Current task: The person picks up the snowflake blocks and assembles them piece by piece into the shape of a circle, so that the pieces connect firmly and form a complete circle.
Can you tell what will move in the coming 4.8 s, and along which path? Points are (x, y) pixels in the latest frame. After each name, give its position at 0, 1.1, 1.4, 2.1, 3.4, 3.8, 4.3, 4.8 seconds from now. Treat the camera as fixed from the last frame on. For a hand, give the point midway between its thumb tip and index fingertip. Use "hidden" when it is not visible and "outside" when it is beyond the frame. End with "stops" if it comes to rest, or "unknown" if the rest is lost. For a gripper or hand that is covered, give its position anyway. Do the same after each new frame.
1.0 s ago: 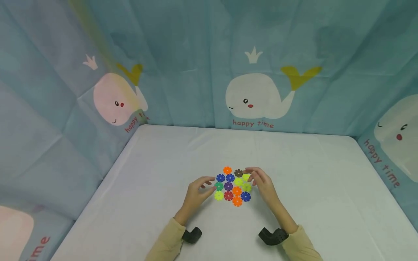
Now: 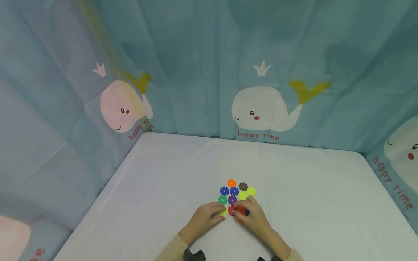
left hand: (222, 216) (220, 210) (218, 208) (222, 207) stops

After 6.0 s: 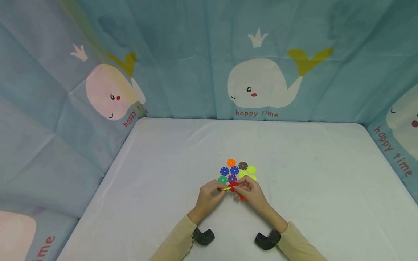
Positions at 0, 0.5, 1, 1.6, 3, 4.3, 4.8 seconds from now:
orange snowflake block: (243, 198) (243, 197) (244, 195) (244, 193) (241, 188) stops
right hand: (232, 188) (238, 191) (236, 196) (236, 196) (239, 190) stops

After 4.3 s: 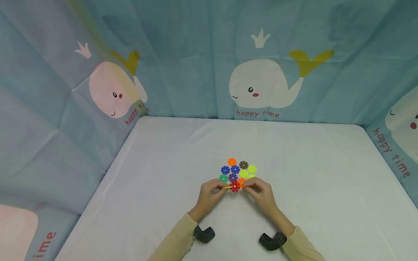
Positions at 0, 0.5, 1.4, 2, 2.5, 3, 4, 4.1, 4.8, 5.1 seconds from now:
yellow snowflake block: (228, 187) (229, 187) (227, 201) stops
red snowflake block: (234, 186) (235, 187) (233, 197) stops
blue snowflake block: hidden hidden hidden (252, 188) (254, 186) (251, 186) (244, 187) stops
left hand: (224, 190) (224, 188) (228, 197) stops
right hand: (241, 190) (241, 189) (237, 193) (250, 187) (246, 191) (243, 192) (240, 187) stops

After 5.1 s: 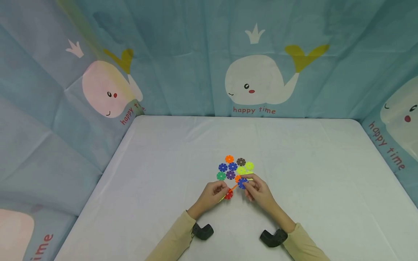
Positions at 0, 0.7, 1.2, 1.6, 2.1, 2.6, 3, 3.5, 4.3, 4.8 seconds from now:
yellow snowflake block: (223, 198) (223, 199) (222, 198) (220, 193) (217, 188) (217, 186) (216, 184) (215, 182) (216, 184) (217, 187)
red snowflake block: (229, 194) (229, 194) (229, 194) (228, 191) (226, 189) (227, 185) (226, 183) (224, 181) (225, 184) (226, 187)
left hand: (225, 193) (226, 193) (225, 193) (224, 189) (224, 188) (224, 187) (222, 184) (220, 182) (221, 187) (223, 191)
right hand: (240, 183) (239, 183) (239, 182) (238, 184) (239, 183) (240, 183) (240, 183) (240, 188) (239, 191) (239, 192)

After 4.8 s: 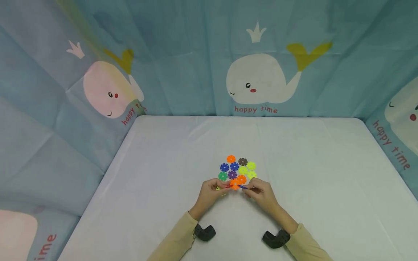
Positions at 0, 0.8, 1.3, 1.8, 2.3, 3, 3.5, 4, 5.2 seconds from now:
yellow snowflake block: (219, 188) (223, 200) (222, 204) (220, 200) (220, 202) (221, 202) (222, 206) (221, 210) (224, 208)
red snowflake block: (228, 187) (228, 193) (226, 197) (223, 192) (223, 194) (225, 194) (226, 197) (227, 203) (228, 199)
orange snowflake block: (234, 185) (233, 188) (232, 191) (227, 186) (227, 187) (229, 188) (230, 190) (232, 196) (232, 192)
blue snowflake block: (243, 187) (242, 188) (239, 191) (234, 183) (235, 184) (236, 185) (237, 188) (239, 194) (239, 190)
orange snowflake block: (242, 180) (242, 180) (242, 180) (241, 178) (240, 188) (247, 188) (250, 183) (245, 187) (247, 187)
right hand: (241, 192) (240, 190) (237, 192) (239, 184) (235, 190) (240, 189) (244, 187) stops

